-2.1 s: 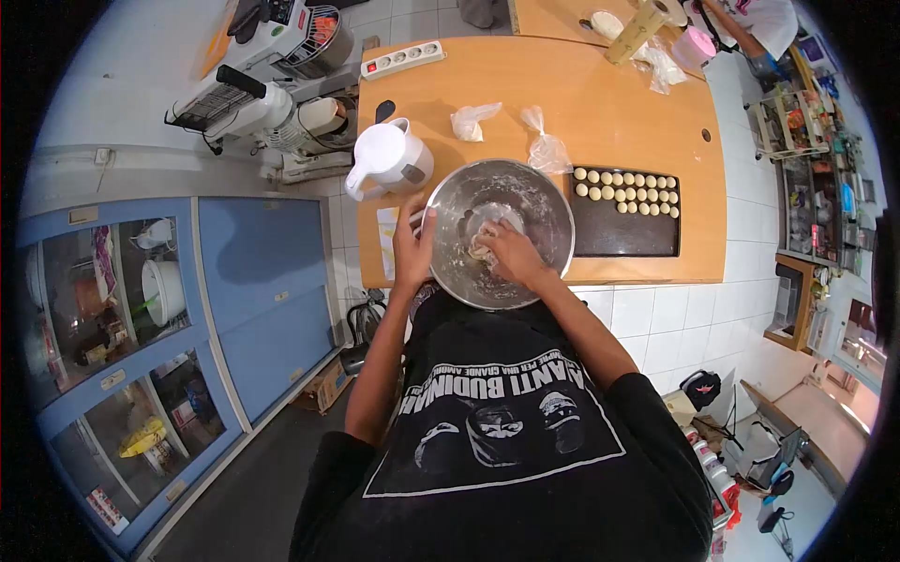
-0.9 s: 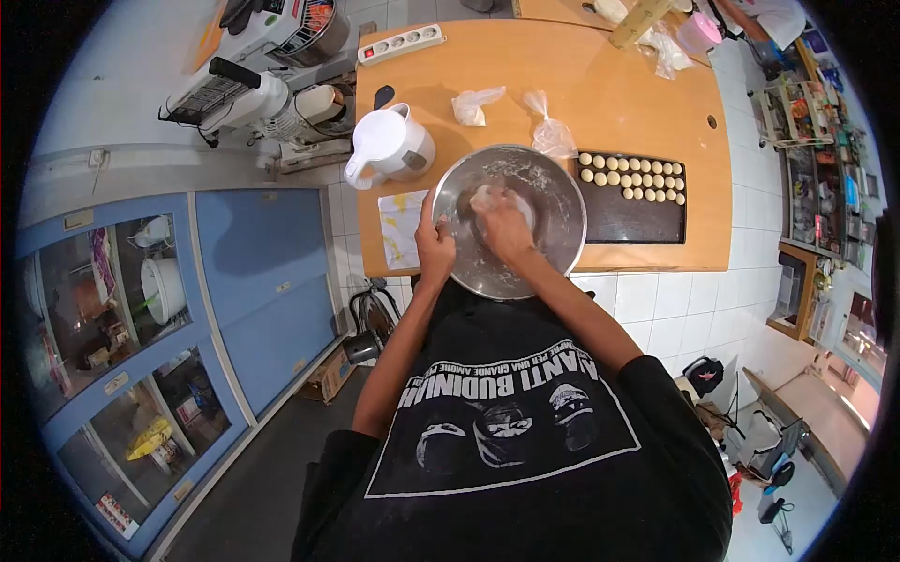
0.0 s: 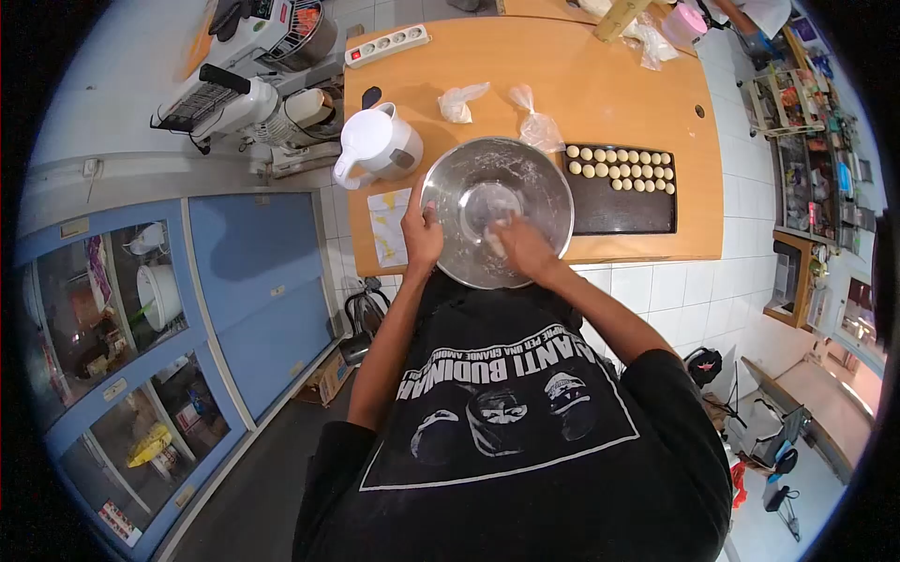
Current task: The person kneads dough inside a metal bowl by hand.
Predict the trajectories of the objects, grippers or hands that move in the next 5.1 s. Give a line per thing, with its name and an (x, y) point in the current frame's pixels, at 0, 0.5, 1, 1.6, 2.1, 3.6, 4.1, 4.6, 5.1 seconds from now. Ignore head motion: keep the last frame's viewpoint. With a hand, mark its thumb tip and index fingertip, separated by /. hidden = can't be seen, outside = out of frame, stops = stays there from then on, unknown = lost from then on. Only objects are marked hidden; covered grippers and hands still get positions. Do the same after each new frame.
lump of pale dough: (498, 237) (455, 220) (487, 219) (500, 208) (500, 212) (501, 203) (503, 212) (494, 196) (507, 211)
right hand: (503, 241)/(486, 222) (466, 230)/(461, 200) (494, 226)/(489, 206) (526, 176)/(484, 191) (519, 181)/(483, 195) (503, 190)/(488, 191) (500, 177)/(499, 196) (498, 187)/(484, 187) (506, 186)/(503, 197)

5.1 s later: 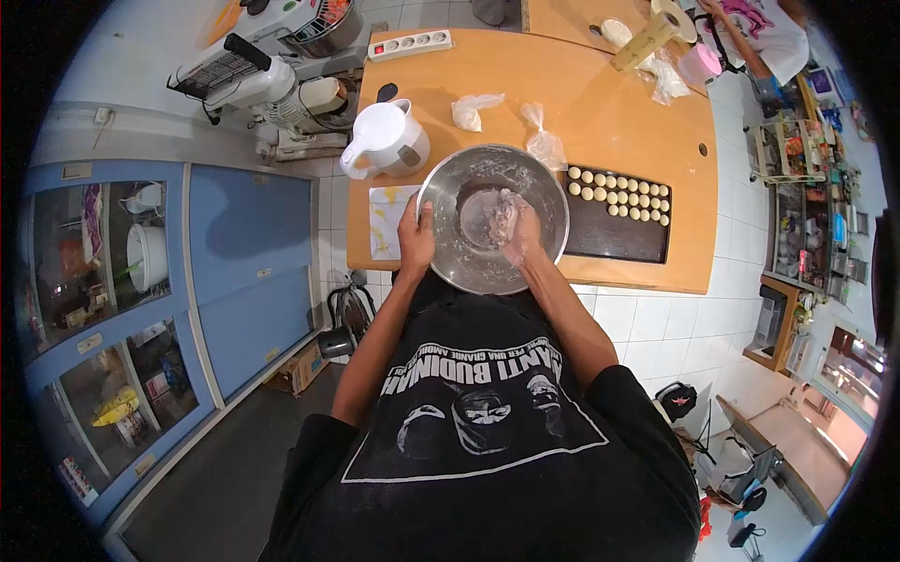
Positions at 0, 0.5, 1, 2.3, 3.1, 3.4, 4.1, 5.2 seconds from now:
lump of pale dough: (505, 219) (485, 207) (491, 212) (501, 220) (471, 243) (477, 247) (466, 233) (461, 233)
right hand: (507, 195)/(503, 205) (493, 196)/(477, 196) (495, 198)/(482, 191) (501, 197)/(497, 202) (471, 255)/(459, 230) (484, 262)/(468, 235) (468, 242)/(459, 220) (479, 240)/(466, 212)

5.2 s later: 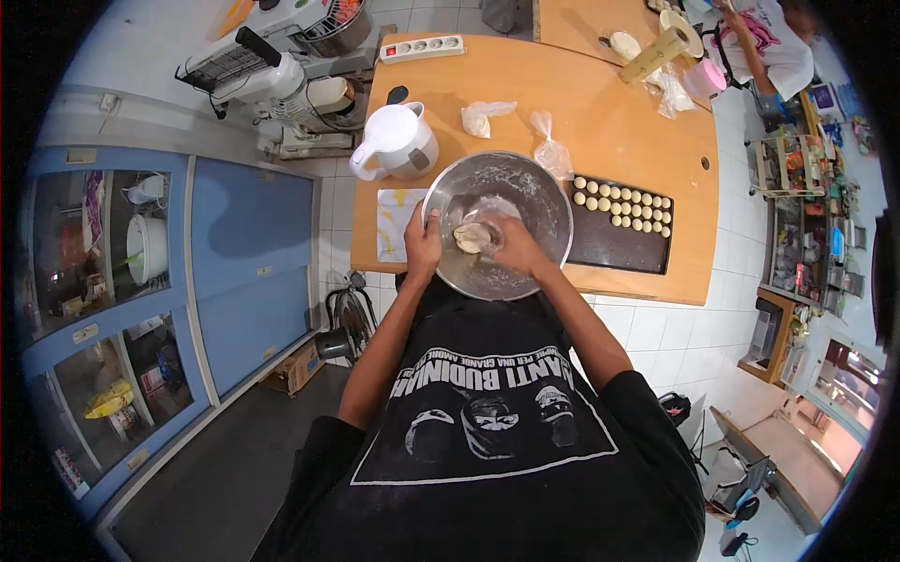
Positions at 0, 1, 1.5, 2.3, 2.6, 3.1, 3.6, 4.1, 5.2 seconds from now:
lump of pale dough: (470, 237) (467, 246) (474, 244) (455, 230) (451, 227) (451, 231) (477, 253) (487, 236) (493, 241)
left hand: (435, 210)/(433, 199) (435, 210)/(432, 198) (434, 210)/(432, 200) (436, 209)/(434, 202) (435, 214)/(431, 204) (432, 211)/(428, 191) (434, 203)/(432, 180) stops
right hand: (487, 246)/(475, 218) (482, 260)/(464, 230) (488, 260)/(468, 230) (449, 235)/(449, 220) (449, 227)/(453, 218) (448, 236)/(452, 222) (472, 263)/(475, 239) (487, 249)/(488, 217) (491, 261)/(486, 231)

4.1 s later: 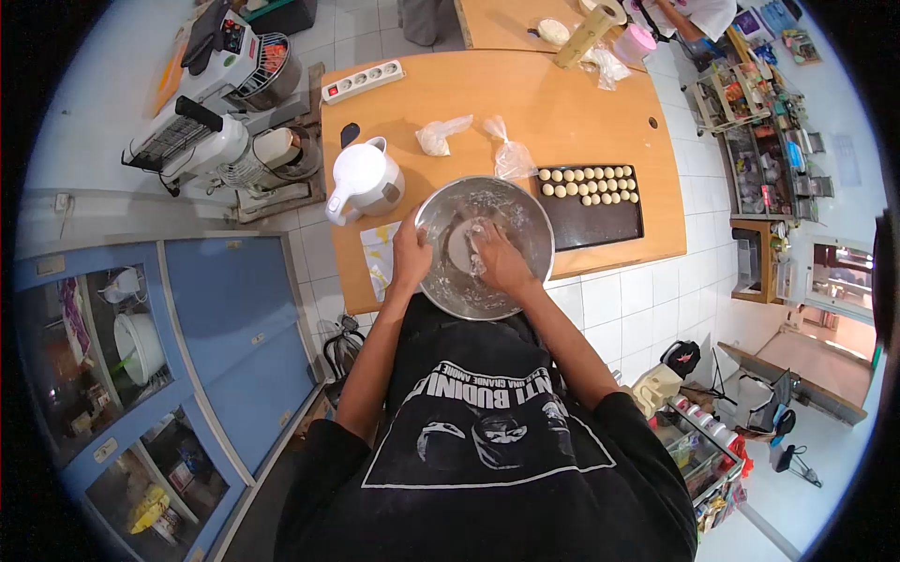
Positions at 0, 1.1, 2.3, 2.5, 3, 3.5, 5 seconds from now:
lump of pale dough: (478, 250) (484, 254) (454, 265) (452, 267) (451, 287) (454, 264) (472, 277)
right hand: (481, 263)/(474, 232) (487, 273)/(476, 246) (458, 278)/(450, 252) (466, 287)/(463, 255) (472, 297)/(455, 273) (464, 275)/(457, 251) (485, 280)/(469, 261)

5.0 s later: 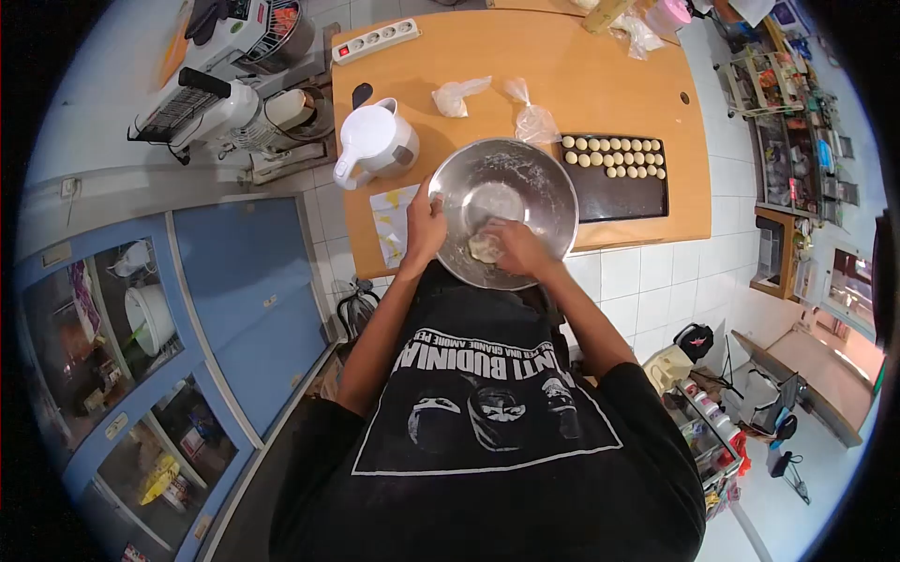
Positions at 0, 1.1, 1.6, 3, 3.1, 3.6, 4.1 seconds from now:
lump of pale dough: (485, 247) (499, 211) (489, 212) (473, 199) (473, 194) (484, 205) (466, 198)
right hand: (499, 251)/(483, 230) (515, 228)/(508, 197) (504, 224)/(488, 199) (483, 220)/(470, 186) (481, 215)/(469, 184) (486, 219)/(496, 185) (465, 201)/(467, 190)

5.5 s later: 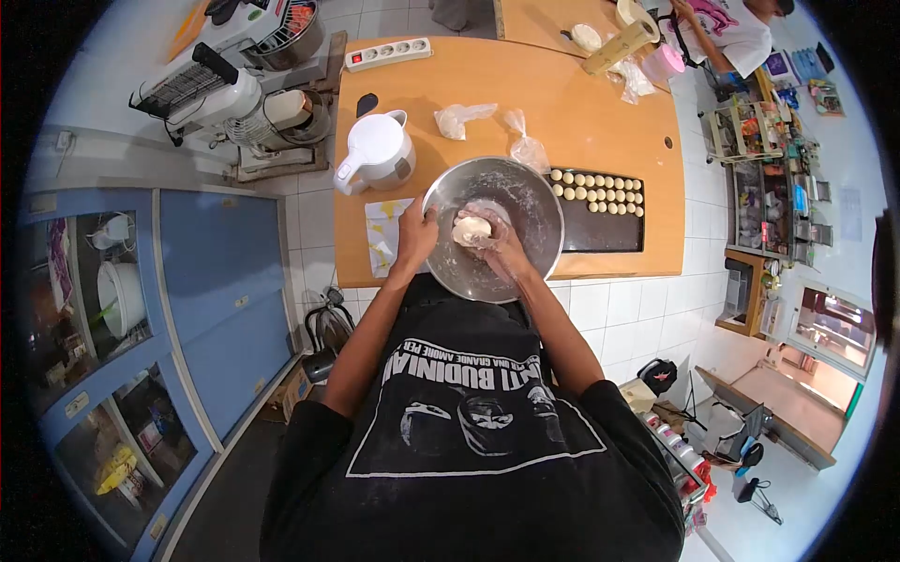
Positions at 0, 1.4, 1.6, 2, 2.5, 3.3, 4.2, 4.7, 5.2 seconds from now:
lump of pale dough: (471, 229) (489, 223) (472, 214) (478, 216) (473, 216) (488, 234) (488, 231) (468, 225) (462, 236)
right hand: (472, 237)/(469, 216) (475, 224)/(470, 219) (473, 224)/(467, 207) (484, 216)/(475, 200) (485, 211)/(471, 201) (488, 208)/(484, 220) (493, 207)/(486, 211) (479, 244)/(488, 213) (467, 253)/(458, 220)

